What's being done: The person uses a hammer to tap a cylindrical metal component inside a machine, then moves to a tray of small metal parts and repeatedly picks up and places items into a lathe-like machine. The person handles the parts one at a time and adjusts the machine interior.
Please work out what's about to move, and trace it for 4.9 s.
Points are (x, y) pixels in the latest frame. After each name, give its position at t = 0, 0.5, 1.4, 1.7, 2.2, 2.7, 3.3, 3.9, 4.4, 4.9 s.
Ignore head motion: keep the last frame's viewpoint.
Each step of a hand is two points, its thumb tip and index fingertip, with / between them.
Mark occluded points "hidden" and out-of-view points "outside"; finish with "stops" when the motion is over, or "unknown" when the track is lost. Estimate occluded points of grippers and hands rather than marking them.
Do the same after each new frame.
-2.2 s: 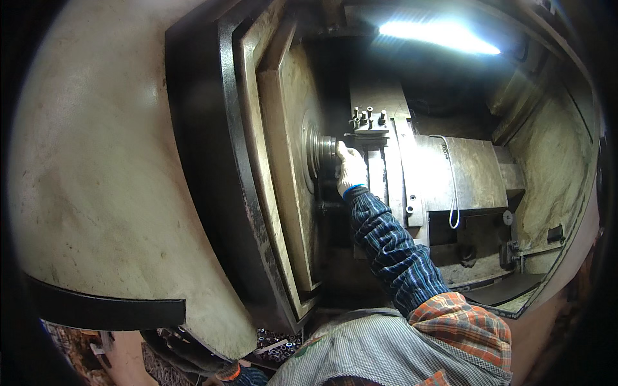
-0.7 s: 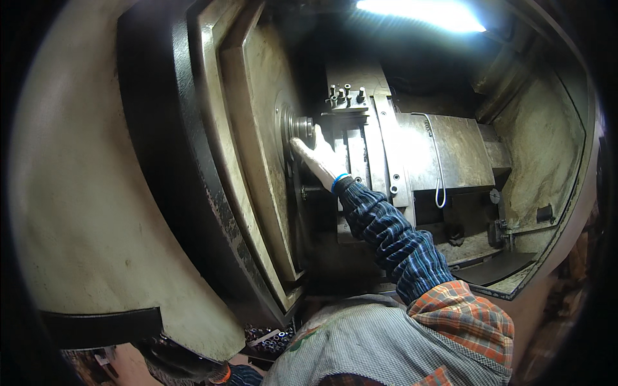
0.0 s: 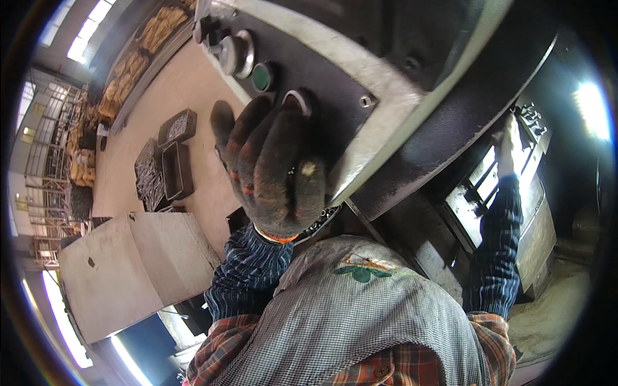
short steel gauge rod: hidden hidden (326, 186) (313, 198) (302, 221) (322, 238) (360, 253) (441, 263) (445, 256) (465, 235)
small steel nut: hidden hidden hidden hidden (289, 223) hidden hidden (417, 252) (433, 247) (460, 225)
left hand: (326, 160)/(301, 115) (261, 178)/(274, 169) (275, 220)/(281, 203) (267, 216)/(280, 204) (274, 214)/(305, 207) (296, 231)/(331, 219) (346, 267)/(363, 226) (422, 270)/(436, 243) (428, 264)/(443, 236) (464, 236)/(468, 221)
right hand: (508, 120)/(505, 118) (404, 247)/(394, 230) (329, 198)/(331, 184) (317, 199)/(314, 196) (315, 227)/(310, 212) (340, 244)/(330, 229) (385, 257)/(375, 242) (449, 278)/(457, 261) (447, 271)/(462, 255) (466, 250)/(479, 235)

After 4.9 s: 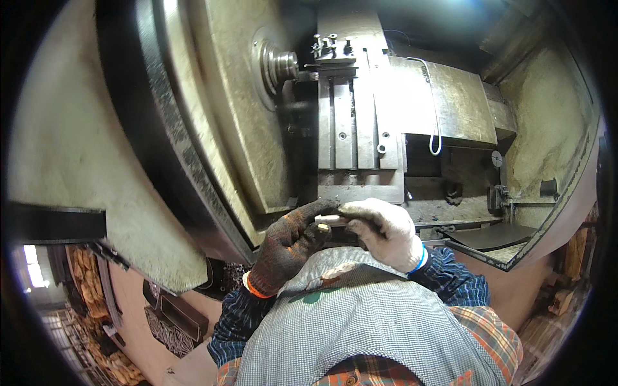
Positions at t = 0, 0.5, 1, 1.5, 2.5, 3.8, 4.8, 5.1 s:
short steel gauge rod: (332, 220) (395, 170) (410, 154) (382, 170) hidden hidden hidden hidden
small steel nut: (318, 220) (332, 179) hidden hidden hidden hidden hidden hidden
small steel nut: (381, 149) (381, 149) (376, 154) (364, 175) hidden hidden hidden hidden
left hand: (323, 228)/(329, 205) (342, 186)/(343, 174) (382, 163)/(365, 156) (361, 182)/(361, 176) (250, 306)/(238, 288) (218, 308)/(215, 298) (190, 309)/(191, 297) (140, 297)/(121, 280)
right hand: (350, 227)/(345, 208) (413, 169)/(403, 167) (424, 152)/(416, 150) (400, 172)/(395, 160) (288, 262)/(279, 245) (297, 244)/(289, 236) (264, 280)/(264, 274) (250, 341)/(231, 339)

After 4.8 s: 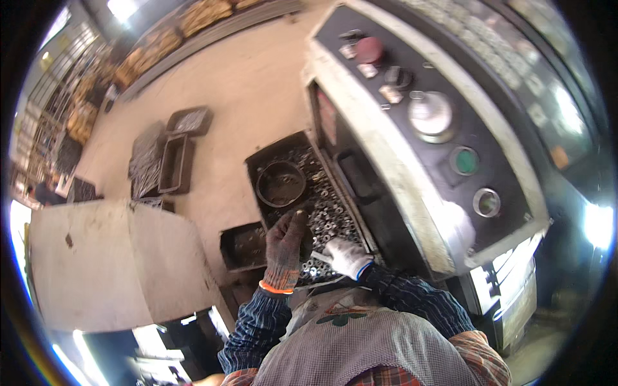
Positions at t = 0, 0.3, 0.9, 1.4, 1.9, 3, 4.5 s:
small steel nut: hidden hidden (517, 222) hidden hidden (516, 202) hidden
left hand: (300, 215)/(308, 207) (412, 185)/(409, 141) (378, 169)/(402, 134) (384, 182)/(369, 136) (436, 187)/(408, 177) (418, 199)/(409, 161) (441, 215)/(453, 185)
right hand: (329, 256)/(333, 253) (371, 316)/(358, 300) (520, 226)/(519, 219) (521, 201)/(514, 197) (523, 207)/(518, 202) (519, 204)/(516, 201) (516, 227)/(513, 222)

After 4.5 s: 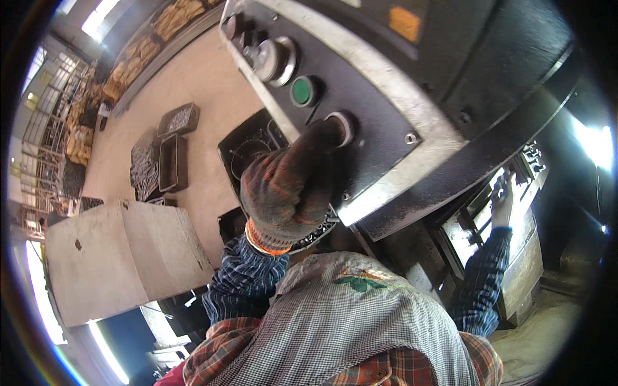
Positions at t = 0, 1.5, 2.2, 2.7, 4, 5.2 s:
short steel gauge rod: hidden (331, 216) (294, 222) (284, 230) (285, 224) (305, 221)
left hand: (325, 167)/(318, 129) (271, 218)/(283, 217) (270, 219)/(286, 212) (268, 224)/(288, 220) (269, 217)/(285, 214) (237, 209)/(249, 204)
right hand: (507, 179)/(503, 172) (333, 224)/(334, 203) (304, 228)/(304, 219) (295, 236)/(291, 222) (286, 226)/(293, 224) (304, 230)/(312, 226)

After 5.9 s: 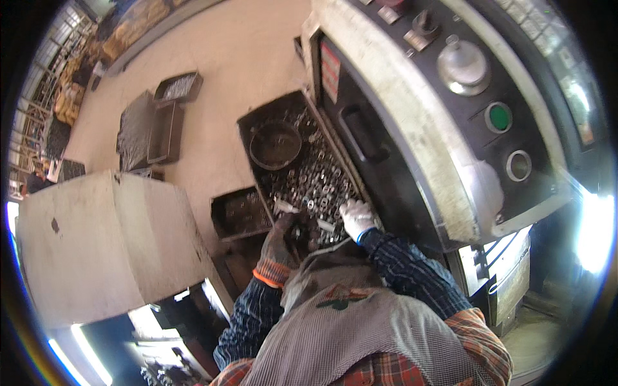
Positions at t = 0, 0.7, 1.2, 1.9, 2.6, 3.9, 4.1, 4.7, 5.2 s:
small steel nut: hidden hidden (505, 242) hidden hidden (517, 182) (517, 181) (515, 180) hidden
left hand: (284, 213)/(302, 216) (456, 136)/(457, 92) (445, 147)/(453, 103) (400, 119)/(401, 90) (381, 104)/(419, 86) (436, 191)/(392, 80) (403, 153)/(370, 82) (375, 134)/(362, 96) (454, 189)/(463, 150)
right hand: (348, 215)/(349, 212) (417, 293)/(414, 270) (507, 251)/(512, 236) (518, 209)/(513, 203) (522, 185)/(512, 178) (519, 182)/(514, 182) (519, 182)/(512, 180) (517, 183)/(513, 180) (520, 195)/(516, 189)

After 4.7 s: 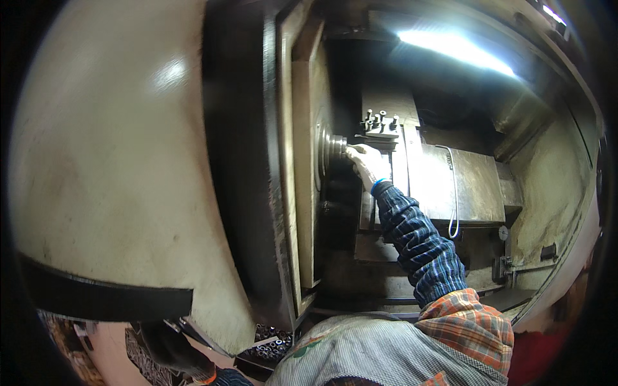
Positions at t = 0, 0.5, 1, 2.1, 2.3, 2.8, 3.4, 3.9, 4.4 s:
short steel gauge rod: hidden hidden hidden hidden hidden (259, 315) (274, 316) (232, 354) (231, 363)
left hand: (163, 325)/(148, 311) (211, 316)/(182, 301) (209, 327)/(199, 309) (257, 349)/(233, 332) (254, 347)/(234, 332) (226, 359)/(232, 350) (223, 361)/(236, 354) (228, 357)/(237, 349) (241, 369)/(238, 353)
right hand: (349, 150)/(347, 150) (367, 147)/(363, 145) (342, 343)/(309, 328) (201, 314)/(217, 334) (205, 306)/(217, 327) (256, 317)/(261, 314) (273, 320)/(274, 311) (239, 354)/(227, 349) (237, 363)/(226, 357)

